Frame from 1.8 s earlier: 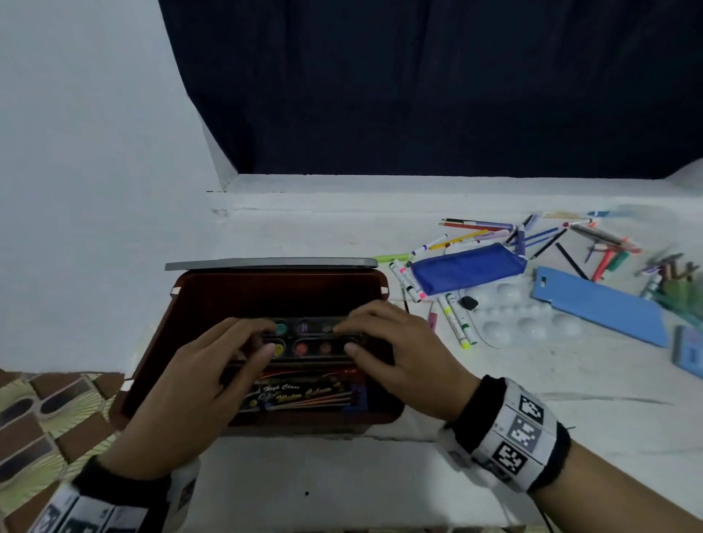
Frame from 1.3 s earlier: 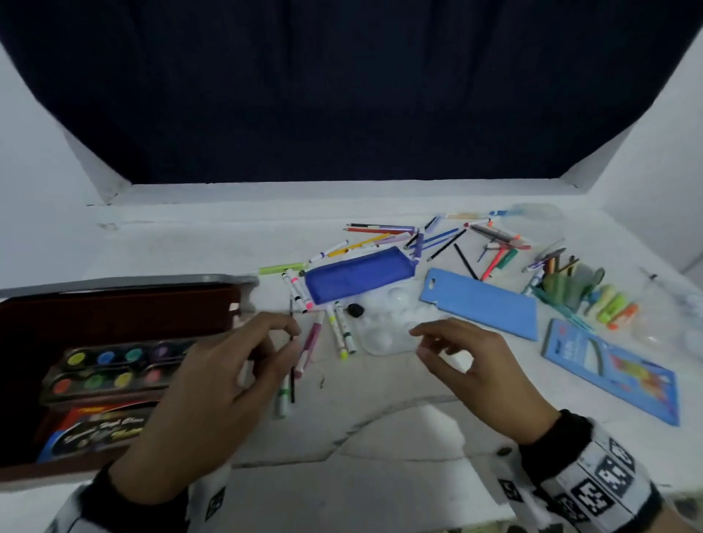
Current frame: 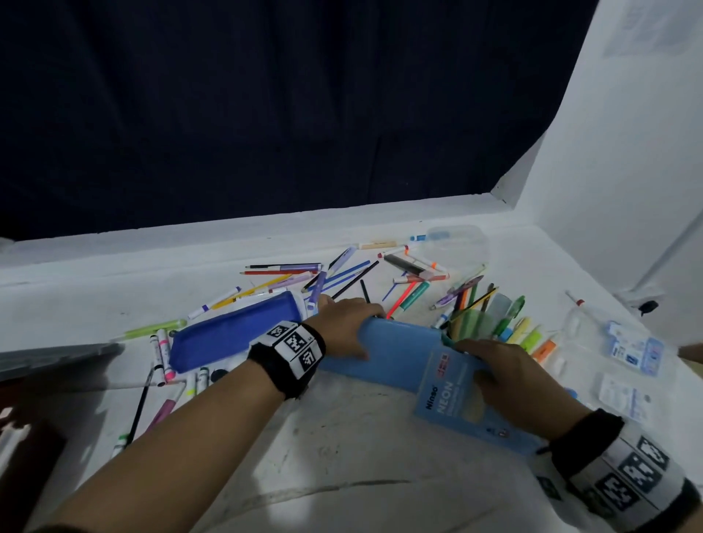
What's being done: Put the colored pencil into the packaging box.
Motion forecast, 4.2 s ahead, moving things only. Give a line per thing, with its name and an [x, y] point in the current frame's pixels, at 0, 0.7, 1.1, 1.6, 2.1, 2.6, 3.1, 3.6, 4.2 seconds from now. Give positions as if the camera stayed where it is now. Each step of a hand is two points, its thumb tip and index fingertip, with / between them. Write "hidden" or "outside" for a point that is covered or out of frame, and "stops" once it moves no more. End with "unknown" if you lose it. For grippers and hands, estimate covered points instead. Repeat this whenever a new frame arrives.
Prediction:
light blue pencil box tray: [382, 354] [254, 465] [253, 477] [268, 483] [265, 465] [267, 455] [295, 441] [331, 418] [390, 394]
blue Neon colored pencil box sleeve: [472, 404] [412, 461] [403, 463] [388, 473] [369, 438] [365, 431] [374, 433] [419, 463] [464, 525]
left hand: [371, 355]/[381, 322] [241, 523]/[257, 459] [264, 523]/[258, 421] [282, 532]/[285, 424] [285, 523]/[282, 426] [279, 514]/[281, 426] [316, 503]/[303, 390] [330, 471]/[328, 374] [373, 426]/[373, 400]
right hand: [481, 370]/[453, 348] [401, 442]/[367, 399] [404, 515]/[366, 411] [375, 525]/[345, 423] [355, 484]/[331, 389] [359, 474]/[327, 385] [357, 482]/[330, 390] [393, 510]/[370, 405] [407, 439]/[431, 425]

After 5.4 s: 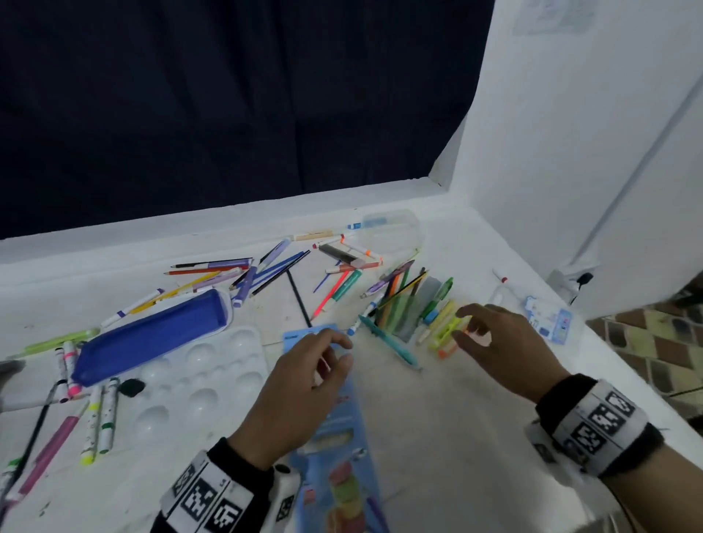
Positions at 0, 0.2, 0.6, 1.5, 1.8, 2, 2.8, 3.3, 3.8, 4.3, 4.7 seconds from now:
clear plastic marker case: [535, 335] [535, 335] [520, 347] [470, 347] [469, 316] [472, 304] [460, 314] [391, 372] [330, 402] [199, 510] [197, 517]
left hand: [350, 355]/[355, 351] [437, 350]/[438, 341] [516, 350]/[495, 327] [470, 302]/[475, 288] [462, 280]/[464, 256] [438, 287]/[444, 267] [471, 276]/[463, 269] [309, 364]/[319, 345] [291, 399]/[298, 357] [99, 525]/[116, 470] [109, 516]/[118, 478]
right hand: [452, 334]/[454, 320] [518, 313]/[524, 295] [529, 315]/[539, 306] [510, 313]/[524, 317] [528, 290]/[531, 301] [541, 273]/[541, 286] [506, 248]/[464, 274] [408, 357]/[402, 350] [356, 380]/[340, 367] [251, 496]/[248, 455] [248, 465]/[240, 439]

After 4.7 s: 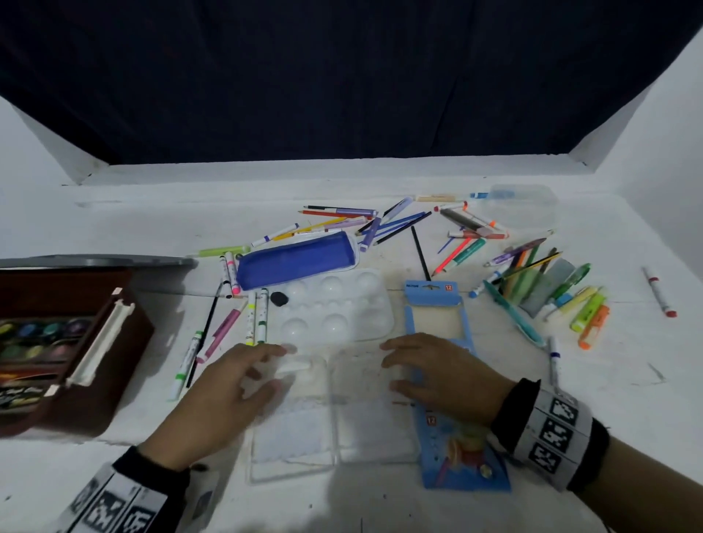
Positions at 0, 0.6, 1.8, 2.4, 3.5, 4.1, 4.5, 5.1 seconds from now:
clear plastic marker case: [332, 412] [268, 428] stops
white marker with blue ends: [554, 360] [554, 360] [521, 355] [271, 420] [238, 440] [223, 433] stops
white marker with red ends: [659, 292] [659, 292] [635, 320] [376, 393] [245, 439] [234, 424] [232, 434] [232, 434]
white marker with light green ends: [186, 365] [186, 365] [186, 365] [186, 365] [186, 365] [186, 365] [186, 346] [174, 337]
white marker with dark green ends: [261, 316] [261, 316] [261, 316] [261, 316] [261, 316] [261, 316] [258, 317] [234, 308]
left hand: [283, 385]/[294, 358] [555, 345]/[561, 334] [501, 370]/[502, 308] [273, 427]/[275, 368] [260, 458]/[264, 391] [237, 400]/[238, 359] [183, 383]/[193, 363] [165, 375]/[182, 348]
right hand: [388, 381]/[377, 360] [623, 313]/[618, 302] [609, 349]/[589, 295] [362, 397]/[353, 350] [258, 460]/[266, 395] [267, 389]/[264, 370] [276, 322]/[254, 323] [254, 309]/[237, 310]

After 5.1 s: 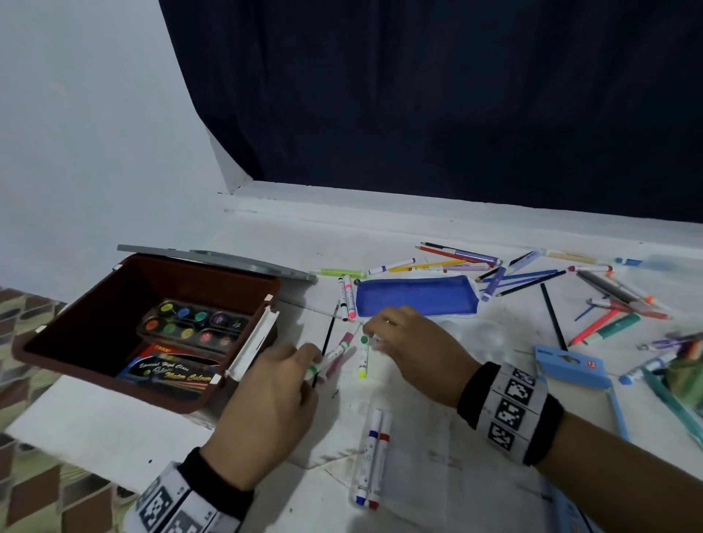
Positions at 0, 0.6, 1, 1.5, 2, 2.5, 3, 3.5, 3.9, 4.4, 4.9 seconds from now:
white marker with light green ends: [328, 359] [381, 432] [386, 459] [389, 459] [385, 454] [379, 472] stops
white marker with dark green ends: [369, 339] [420, 450] [400, 464] [403, 464] [398, 460] stops
white marker with yellow ends: [364, 360] [364, 360] [364, 360] [364, 360] [364, 360] [364, 341] [369, 337] [393, 438] [404, 452] stops
left hand: [303, 390]/[321, 368] [396, 408]/[404, 397] [400, 448]/[404, 400] [396, 479]/[406, 404] [394, 486]/[396, 411] [369, 369]/[376, 362] [369, 365]/[371, 329] [402, 480]/[418, 420] [427, 493]/[429, 423] [427, 499]/[419, 414] [423, 501]/[417, 412]
right hand: [383, 342]/[368, 340] [430, 426]/[435, 410] [407, 451]/[410, 414] [395, 490]/[415, 443] [394, 487]/[404, 431] [397, 488]/[398, 416] [433, 473]/[432, 398] [433, 473]/[435, 396] [432, 475]/[435, 397] [432, 474]/[435, 398] [431, 476]/[439, 412]

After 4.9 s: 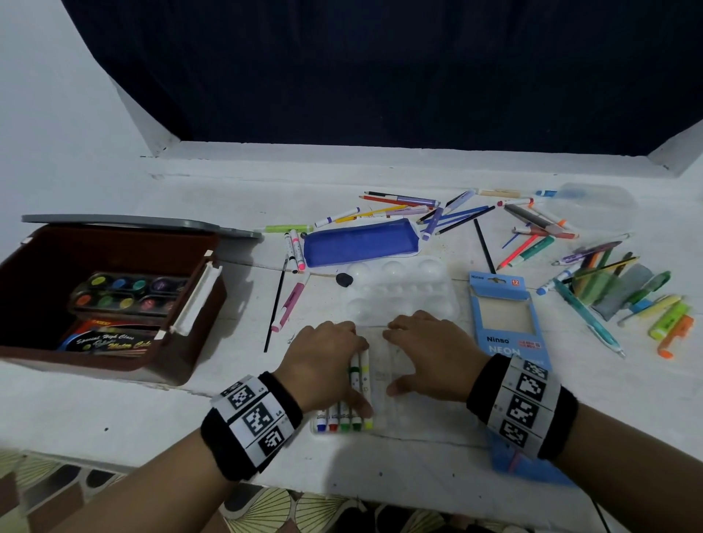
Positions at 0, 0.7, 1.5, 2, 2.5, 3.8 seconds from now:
white marker with black ends: [291, 252] [289, 253] [293, 251] [290, 259] [335, 251] [376, 388]
white marker with pink ends: [299, 251] [299, 251] [303, 256] [299, 244] [380, 255] [401, 388]
left hand: [377, 412]/[368, 341] [304, 267]/[299, 260] [292, 255]/[292, 260] [286, 256]/[282, 256] [297, 235]/[309, 228] [385, 368]/[383, 339]
right hand: [382, 390]/[387, 339] [353, 286]/[351, 278] [296, 249]/[300, 249] [307, 244]/[306, 241] [376, 267]/[372, 215] [398, 386]/[395, 336]

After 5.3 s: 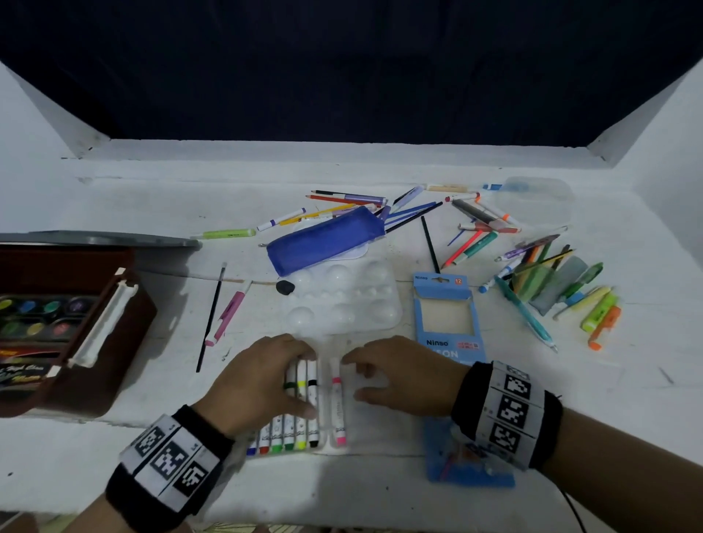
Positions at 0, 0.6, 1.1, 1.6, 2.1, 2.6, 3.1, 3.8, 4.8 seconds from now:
white marker with black ends: [312, 403] [315, 389] stops
blue mesh pencil pouch: [325, 241] [325, 241] [330, 239] [351, 254] [389, 293] [423, 314] [462, 306] [489, 279] [505, 281]
left hand: [319, 418]/[319, 357] [311, 286]/[306, 274] [288, 270]/[275, 239] [309, 278]/[329, 244] [331, 304]/[357, 288] [387, 302]/[390, 311] [416, 325]/[448, 286] [470, 320]/[464, 266] [481, 310]/[479, 270]
right hand: [352, 390]/[340, 357] [410, 303]/[414, 302] [393, 240]/[395, 238] [393, 248]/[400, 238] [448, 277]/[436, 245] [502, 314]/[477, 310] [588, 293]/[564, 284] [534, 285]/[525, 253] [558, 277]/[548, 265]

